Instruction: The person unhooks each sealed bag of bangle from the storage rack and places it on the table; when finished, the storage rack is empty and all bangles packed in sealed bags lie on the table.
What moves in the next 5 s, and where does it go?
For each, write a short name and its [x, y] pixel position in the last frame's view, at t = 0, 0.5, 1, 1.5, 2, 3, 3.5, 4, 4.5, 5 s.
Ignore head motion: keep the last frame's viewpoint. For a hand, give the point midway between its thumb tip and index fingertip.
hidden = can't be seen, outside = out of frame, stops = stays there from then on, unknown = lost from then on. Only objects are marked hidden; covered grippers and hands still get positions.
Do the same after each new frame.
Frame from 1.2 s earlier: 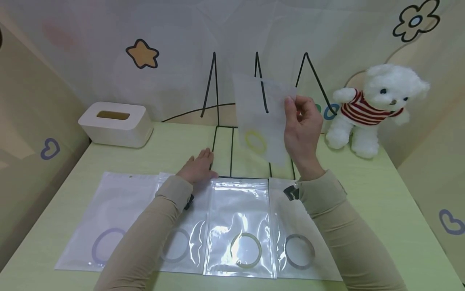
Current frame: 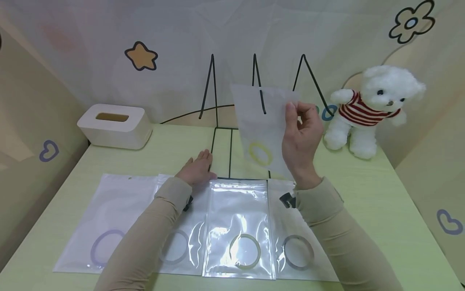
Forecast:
sealed bag with yellow bangle: [264, 131] [266, 133] [265, 134] [267, 137] [267, 139] [268, 143] [270, 147] [270, 148] [271, 150] [280, 150]
right hand: [287, 110] [287, 112] [288, 114] [290, 117] [291, 119] [292, 122] [295, 125] [297, 128] [300, 130] [316, 133]

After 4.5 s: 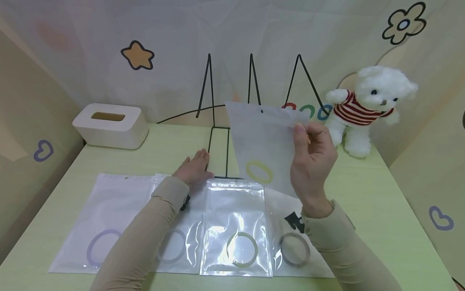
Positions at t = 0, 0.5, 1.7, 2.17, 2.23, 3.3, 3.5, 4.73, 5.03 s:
sealed bag with yellow bangle: [267, 149] [276, 149] [379, 188] [399, 217] [400, 220] [387, 206] [384, 209] [370, 216] [366, 218]
right hand: [296, 129] [311, 131] [419, 165] [437, 187] [438, 187] [414, 168] [410, 170] [388, 175] [384, 177]

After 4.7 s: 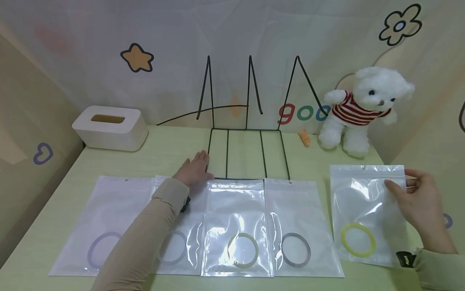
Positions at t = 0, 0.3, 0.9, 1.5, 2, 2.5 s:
sealed bag with yellow bangle: [369, 215] [366, 217] [364, 220] [355, 221] [356, 223] [355, 228]
right hand: [387, 175] [383, 177] [381, 179] [368, 185] [353, 202] [353, 206]

